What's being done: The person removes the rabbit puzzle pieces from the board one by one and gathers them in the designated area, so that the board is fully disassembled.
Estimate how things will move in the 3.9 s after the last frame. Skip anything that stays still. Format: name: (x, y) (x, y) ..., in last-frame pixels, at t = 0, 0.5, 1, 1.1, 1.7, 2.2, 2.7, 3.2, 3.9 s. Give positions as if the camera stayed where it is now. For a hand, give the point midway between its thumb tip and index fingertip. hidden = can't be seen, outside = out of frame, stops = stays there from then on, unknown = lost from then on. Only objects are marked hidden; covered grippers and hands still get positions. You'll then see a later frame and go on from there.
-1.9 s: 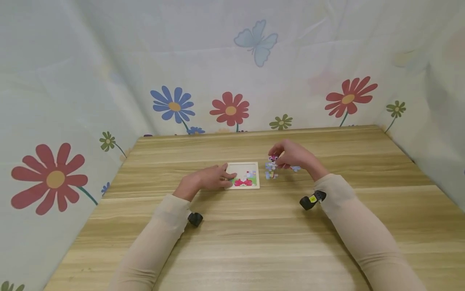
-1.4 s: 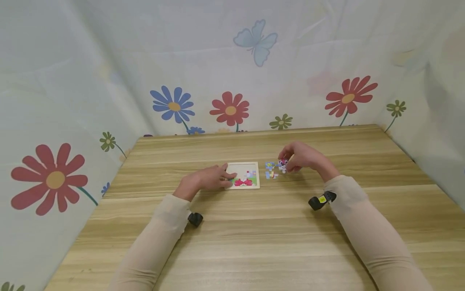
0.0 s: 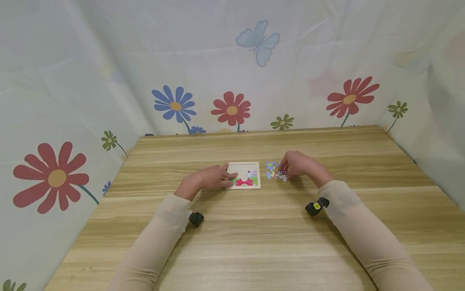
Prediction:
right hand: (278, 174) (279, 174) (277, 169) (274, 168) (250, 170) (247, 173) stops

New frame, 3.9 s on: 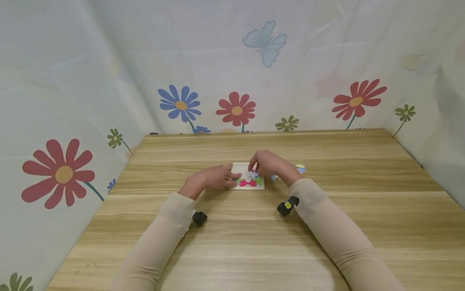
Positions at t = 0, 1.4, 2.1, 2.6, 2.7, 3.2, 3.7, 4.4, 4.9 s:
pale blue and white puzzle piece: (253, 175) (280, 166) (297, 174) stops
right hand: (250, 172) (277, 163) (292, 172) (292, 174) (292, 174) (293, 174) (294, 173) (255, 174) (248, 180)

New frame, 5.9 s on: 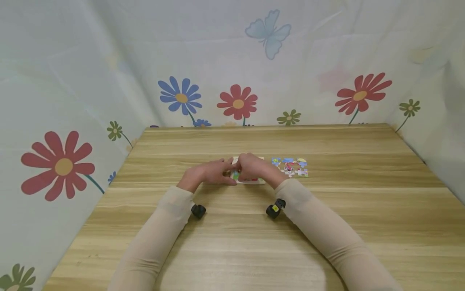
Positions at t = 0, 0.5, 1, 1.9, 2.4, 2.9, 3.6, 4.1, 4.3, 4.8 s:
green and pink corner puzzle piece: (236, 175) (236, 175) (237, 174) (239, 173) (254, 165) (271, 163) (277, 177) stops
right hand: (236, 177) (234, 174) (233, 174) (235, 170) (246, 162) (265, 160) (272, 175) stops

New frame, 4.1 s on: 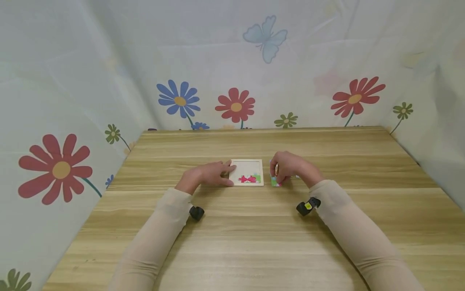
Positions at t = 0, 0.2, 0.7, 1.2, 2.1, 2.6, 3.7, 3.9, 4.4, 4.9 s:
right hand: (271, 179) (271, 179) (272, 179) (271, 180) (268, 177) (248, 174) (242, 180) (241, 178) (242, 179) (246, 174)

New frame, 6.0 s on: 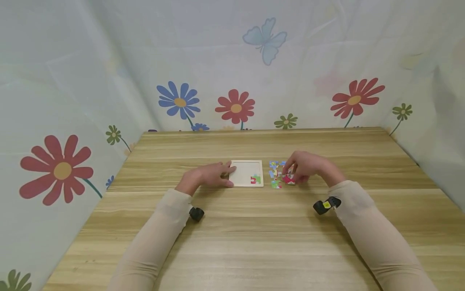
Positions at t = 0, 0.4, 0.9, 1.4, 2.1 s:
right hand: (283, 177) (284, 181) (283, 182) (257, 175) (251, 179)

